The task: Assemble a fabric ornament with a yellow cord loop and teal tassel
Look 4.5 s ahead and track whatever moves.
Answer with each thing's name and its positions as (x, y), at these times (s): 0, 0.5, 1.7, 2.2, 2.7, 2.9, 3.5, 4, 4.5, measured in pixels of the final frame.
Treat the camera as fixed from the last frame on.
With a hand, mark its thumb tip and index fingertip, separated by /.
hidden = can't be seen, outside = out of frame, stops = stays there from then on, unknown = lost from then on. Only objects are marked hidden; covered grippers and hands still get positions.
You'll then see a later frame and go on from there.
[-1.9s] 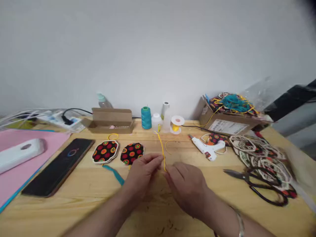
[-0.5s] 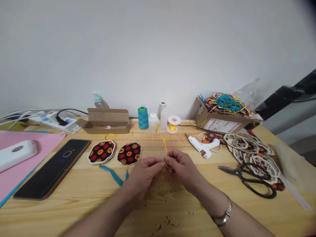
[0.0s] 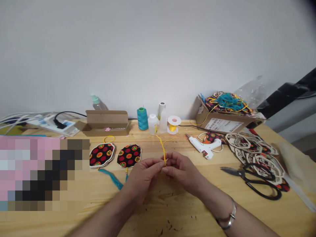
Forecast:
yellow cord with teal tassel: (164, 158) (167, 159) (169, 161) (169, 162) (171, 158) (171, 159) (168, 158) (167, 159) (167, 161)
left hand: (167, 163)/(169, 164) (169, 165)/(173, 167) (169, 165)/(170, 170) (168, 166)/(168, 172) (163, 166)/(166, 167) (164, 169)/(171, 172) (170, 169)/(168, 159) (168, 168)/(172, 166) (169, 167)/(168, 171)
right hand: (162, 170)/(161, 162) (164, 162)/(170, 166) (170, 168)/(169, 167) (170, 166)/(171, 167) (173, 157)/(174, 161) (172, 156)/(173, 161) (168, 162)/(170, 165) (167, 164)/(168, 166) (167, 165)/(168, 165)

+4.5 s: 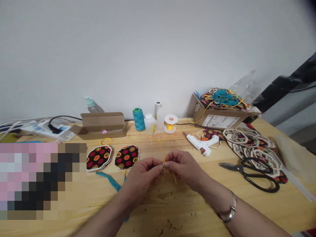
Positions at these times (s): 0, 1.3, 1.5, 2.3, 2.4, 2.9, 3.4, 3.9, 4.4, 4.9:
yellow cord with teal tassel: (164, 160) (157, 156) (157, 156) (158, 158) (159, 158) (162, 157) (167, 158) stops
left hand: (166, 166)/(165, 170) (159, 158)/(158, 167) (158, 157)/(158, 164) (160, 158)/(158, 163) (162, 159)/(160, 164) (166, 165)/(168, 171) (165, 165)/(166, 171) (165, 164)/(165, 169) stops
right hand: (164, 164)/(165, 165) (166, 162)/(164, 165) (166, 158)/(166, 165) (162, 173)/(160, 175) (167, 159)/(165, 163) (162, 160)/(165, 165) (161, 162)/(165, 165) (163, 162)/(168, 168) (160, 171)/(160, 159) (160, 171)/(160, 158)

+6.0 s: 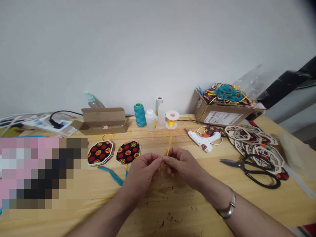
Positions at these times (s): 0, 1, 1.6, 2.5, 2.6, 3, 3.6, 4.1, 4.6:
left hand: (164, 158)/(163, 164) (166, 160)/(167, 167) (165, 159)/(165, 167) (166, 168)/(167, 164) (166, 165)/(166, 159) (164, 161)/(169, 159) (163, 163)/(164, 151) (165, 163)/(169, 164) (166, 163)/(167, 165)

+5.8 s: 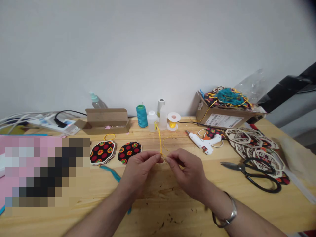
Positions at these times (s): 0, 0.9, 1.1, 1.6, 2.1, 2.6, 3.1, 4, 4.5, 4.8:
yellow cord with teal tassel: (161, 153) (165, 154) (169, 160) (166, 155) (164, 155) (168, 155) stops
left hand: (162, 154)/(163, 159) (164, 157)/(165, 161) (168, 162)/(167, 170) (166, 159)/(167, 164) (165, 158)/(166, 163) (167, 163)/(172, 167) (167, 162)/(169, 168) (168, 163)/(169, 170) (167, 162)/(167, 169) (166, 161)/(166, 167)
right hand: (169, 159)/(167, 162) (169, 154)/(170, 164) (167, 153)/(171, 162) (167, 153)/(166, 156) (166, 162)/(165, 152) (163, 158)/(170, 163) (166, 159)/(171, 163) (168, 159)/(172, 165) (167, 160)/(170, 163) (169, 159)/(173, 164)

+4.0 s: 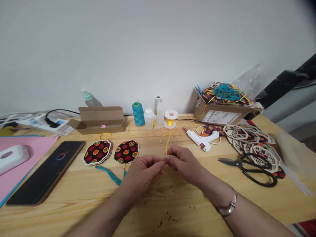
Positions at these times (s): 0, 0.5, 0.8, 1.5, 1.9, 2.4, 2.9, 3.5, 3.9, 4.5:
yellow cord with teal tassel: (166, 153) (165, 154) (166, 155) (167, 155) (166, 154) (164, 155) (164, 155) (165, 155) (160, 152) (159, 153)
left hand: (166, 161)/(166, 168) (164, 161)/(164, 168) (163, 159)/(164, 165) (161, 166)/(170, 169) (164, 165)/(166, 158) (164, 162)/(167, 167) (165, 161)/(165, 166) (164, 160)/(164, 166) (161, 155)/(161, 158) (159, 153)/(160, 155)
right hand: (165, 157)/(170, 163) (164, 159)/(167, 161) (166, 157)/(170, 162) (166, 154)/(168, 159) (167, 156)/(170, 161) (165, 158)/(167, 162) (163, 158)/(167, 159) (163, 159)/(165, 160) (167, 154)/(169, 160) (163, 174)/(161, 175)

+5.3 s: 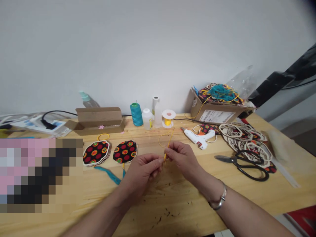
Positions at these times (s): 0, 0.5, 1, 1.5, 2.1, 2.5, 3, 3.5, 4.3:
left hand: (165, 159)/(164, 166) (163, 157)/(161, 165) (164, 157)/(165, 161) (164, 159)/(167, 161) (165, 160)/(169, 159) (164, 159)/(167, 162) (162, 159)/(164, 162) (163, 158)/(164, 164) (159, 158)/(162, 159)
right hand: (165, 149)/(169, 157) (167, 142)/(164, 155) (161, 155)/(166, 158) (164, 154)/(168, 158) (164, 155)/(167, 159) (161, 157)/(164, 156) (162, 159)/(163, 158) (163, 158)/(165, 159) (167, 153)/(169, 158)

